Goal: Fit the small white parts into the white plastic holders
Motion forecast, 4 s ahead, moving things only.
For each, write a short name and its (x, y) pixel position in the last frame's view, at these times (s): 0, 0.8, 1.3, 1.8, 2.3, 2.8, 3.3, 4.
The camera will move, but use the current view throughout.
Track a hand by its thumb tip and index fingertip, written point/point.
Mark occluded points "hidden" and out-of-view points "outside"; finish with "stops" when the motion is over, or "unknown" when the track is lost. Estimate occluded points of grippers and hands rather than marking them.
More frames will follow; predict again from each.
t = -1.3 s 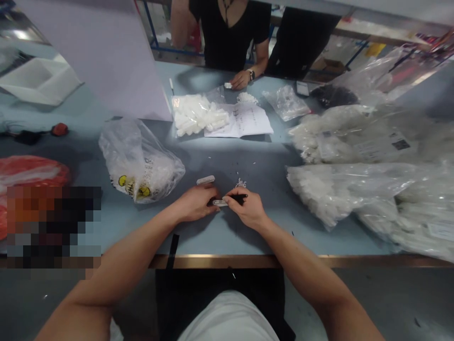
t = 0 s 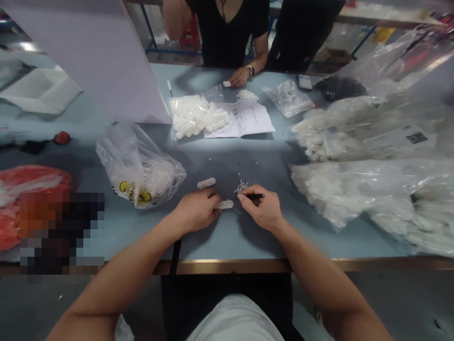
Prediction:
white plastic holder: (224, 205) (205, 191) (208, 190) (210, 190) (210, 189) (208, 190) stops
white plastic holder: hidden hidden hidden hidden hidden (223, 194) (211, 202) (222, 198)
bunch of white plastic holders: hidden hidden hidden hidden hidden (227, 202) (218, 217) (222, 225)
thin black tool: (255, 196) (371, 179) (353, 181) (371, 177) (397, 172) (246, 193) (231, 216) (240, 203)
left hand: (218, 208)/(216, 205) (195, 177)/(188, 180) (204, 184)/(199, 185) (210, 188)/(203, 188) (210, 189)/(205, 189) (220, 204)/(220, 193) (208, 207)/(211, 201) (221, 205)/(219, 192)
right hand: (241, 196)/(241, 198) (366, 172)/(358, 155) (340, 184)/(337, 175) unknown

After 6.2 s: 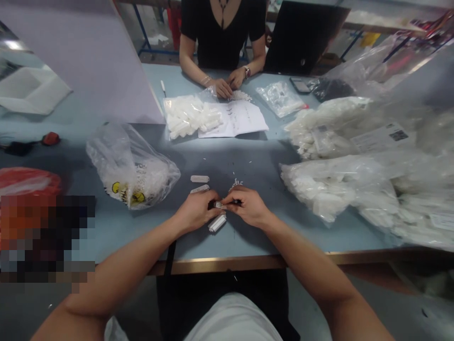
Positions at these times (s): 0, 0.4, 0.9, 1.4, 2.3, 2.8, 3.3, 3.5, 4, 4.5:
thin black tool: (236, 202) (236, 202) (231, 196) (234, 197) (233, 203) (230, 206) (237, 209) (237, 211) (259, 183) (246, 190)
right hand: (224, 205)/(222, 205) (223, 207)/(224, 208) (224, 209)/(226, 203) (230, 196)/(226, 196) (229, 203)/(225, 205) (232, 203)/(223, 206) (228, 208)/(218, 203) (228, 208)/(219, 204) (250, 181)/(244, 180) (241, 190)/(240, 189)

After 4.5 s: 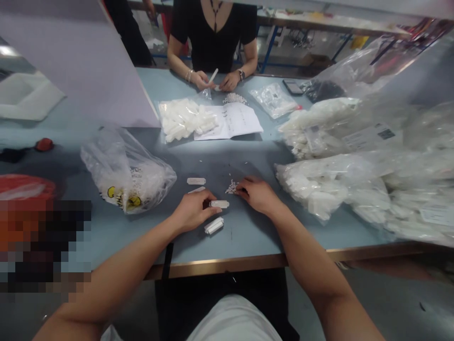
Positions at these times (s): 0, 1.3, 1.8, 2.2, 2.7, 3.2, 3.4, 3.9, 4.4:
thin black tool: (243, 191) (246, 190) (235, 202) (239, 200) (239, 199) (238, 200) (238, 200) (240, 197) (247, 190)
right hand: (238, 191)/(237, 190) (237, 190)/(233, 190) (235, 199)/(227, 202) (230, 200)/(227, 201) (232, 198)/(228, 198) (232, 199)/(228, 201) (233, 200)/(228, 201) (231, 202)/(227, 198) (236, 193)/(233, 191)

